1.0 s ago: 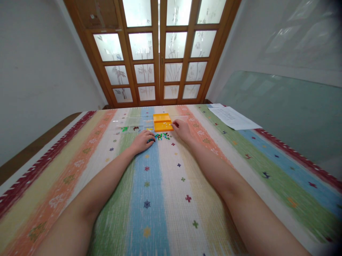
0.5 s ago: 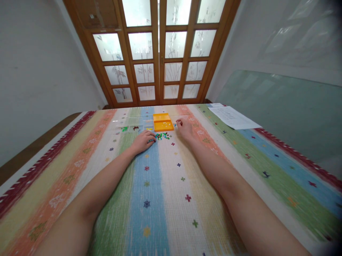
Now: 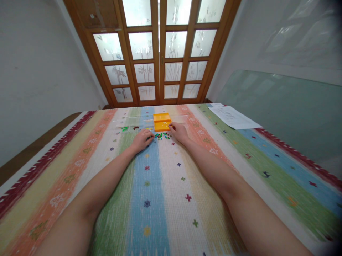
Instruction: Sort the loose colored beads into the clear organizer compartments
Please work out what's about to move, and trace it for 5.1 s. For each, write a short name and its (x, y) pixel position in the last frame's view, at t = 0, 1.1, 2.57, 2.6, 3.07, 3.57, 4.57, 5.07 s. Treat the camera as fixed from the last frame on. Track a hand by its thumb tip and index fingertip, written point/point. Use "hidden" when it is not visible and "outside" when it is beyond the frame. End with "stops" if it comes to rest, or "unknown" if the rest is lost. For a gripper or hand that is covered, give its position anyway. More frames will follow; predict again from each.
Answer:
small brown bead: (154, 137) (139, 127) hidden hidden hidden hidden hidden hidden
small dark red bead: hidden hidden (145, 136) (145, 136) (143, 132) (139, 127) (114, 125) hidden
left hand: (154, 138)/(155, 139) (139, 129)/(141, 127) (144, 138)/(146, 138) (144, 138)/(146, 138) (143, 135)/(144, 134) (139, 129)/(140, 128) (112, 126)/(114, 125) (118, 132)/(117, 132)
right hand: (170, 127)/(169, 127) (168, 128)/(168, 131) (167, 129)/(168, 133) stops

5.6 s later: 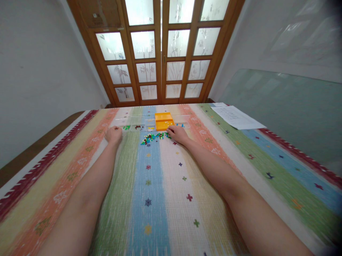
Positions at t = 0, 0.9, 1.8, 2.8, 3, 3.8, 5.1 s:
small brown bead: hidden hidden (146, 136) (143, 130) hidden hidden hidden
small brown bead: hidden hidden hidden hidden hidden (149, 138) (145, 128)
left hand: (122, 130)/(121, 131) (146, 138)/(147, 138) (146, 137)/(146, 137) (147, 128)/(148, 125) (148, 127)/(149, 124) (149, 140)/(150, 139) (147, 129)/(146, 129)

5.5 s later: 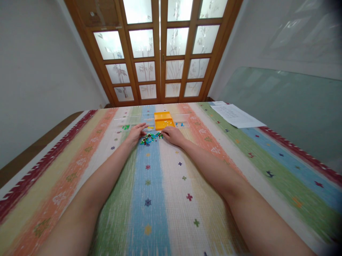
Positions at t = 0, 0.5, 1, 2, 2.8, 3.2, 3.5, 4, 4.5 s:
small green bead: hidden hidden hidden hidden hidden (146, 136) (143, 130) (130, 124) (124, 124)
left hand: (147, 127)/(148, 124) (142, 129)/(146, 128) (139, 129)/(143, 129) (143, 132)/(145, 133) (147, 137)/(148, 138) (148, 138)/(148, 138) (144, 131)/(144, 131) (130, 124)/(130, 123) (124, 124)/(121, 124)
right hand: (162, 133)/(162, 135) (156, 136)/(154, 135) (149, 139)/(147, 136) (163, 124)/(162, 125) (169, 122)/(168, 122) (168, 123)/(167, 123) (165, 126)/(163, 127) (164, 128)/(162, 129) (163, 128)/(162, 129)

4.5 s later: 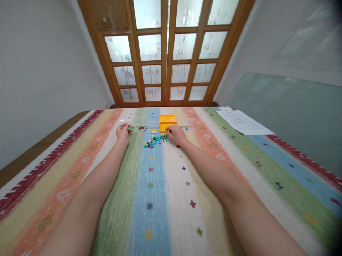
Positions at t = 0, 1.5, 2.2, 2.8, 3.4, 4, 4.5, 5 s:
small blue bead: hidden hidden (161, 138) (181, 121) (184, 122) hidden hidden hidden
left hand: (129, 125)/(126, 125) (152, 138)/(155, 137) (150, 137)/(152, 137) (149, 137)/(151, 138) (150, 137)/(150, 138) (150, 137)/(149, 138) (150, 136)/(150, 137) (153, 138)/(154, 138)
right hand: (167, 131)/(166, 132) (162, 140)/(161, 140) (161, 139)/(161, 140) (182, 124)/(179, 123) (186, 123)/(183, 123) (169, 130)/(167, 130) (158, 140)/(156, 140) (159, 139)/(157, 138)

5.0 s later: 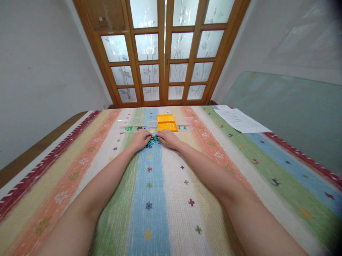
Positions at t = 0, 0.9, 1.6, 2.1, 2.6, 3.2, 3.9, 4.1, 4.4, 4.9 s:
small colored bead: hidden hidden (155, 135) (145, 125) (122, 125) hidden hidden hidden hidden hidden
left hand: (151, 137)/(153, 137) (159, 141)/(161, 137) (156, 137)/(158, 137) (141, 124)/(146, 125) (120, 126)/(122, 124) (139, 131)/(142, 132) (143, 133)/(145, 134) (144, 134)/(146, 135) (146, 134)/(148, 135) (153, 137)/(155, 136)
right hand: (158, 138)/(155, 137) (160, 133)/(160, 135) (163, 131)/(163, 134) (166, 129)/(166, 132) (166, 129)/(166, 133) (150, 148)/(145, 144) (151, 147)/(150, 147) (153, 142)/(152, 142) (156, 140)/(154, 139) (156, 136)/(156, 135)

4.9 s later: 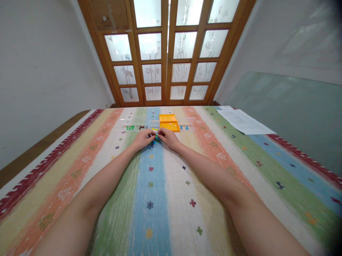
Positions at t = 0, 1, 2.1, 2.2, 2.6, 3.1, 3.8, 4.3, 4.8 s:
small green bead: (156, 134) (132, 127) hidden hidden hidden hidden hidden hidden hidden
small blue bead: hidden (153, 141) (180, 122) (181, 122) hidden hidden hidden hidden hidden
small green bead: hidden hidden hidden hidden hidden (151, 136) (150, 136) (133, 126) (130, 126)
left hand: (155, 137)/(156, 136) (132, 127)/(133, 128) (147, 136)/(148, 136) (148, 137)/(150, 135) (152, 137)/(152, 137) (151, 137)/(152, 136) (151, 136)/(151, 137) (133, 127)/(133, 127) (129, 126)/(131, 128)
right hand: (158, 136)/(158, 135) (154, 143)/(154, 143) (180, 123)/(180, 124) (182, 122)/(182, 124) (183, 124)/(182, 126) (179, 125)/(179, 128) (175, 127)/(175, 130) (174, 133)/(172, 133) (173, 134)/(171, 135)

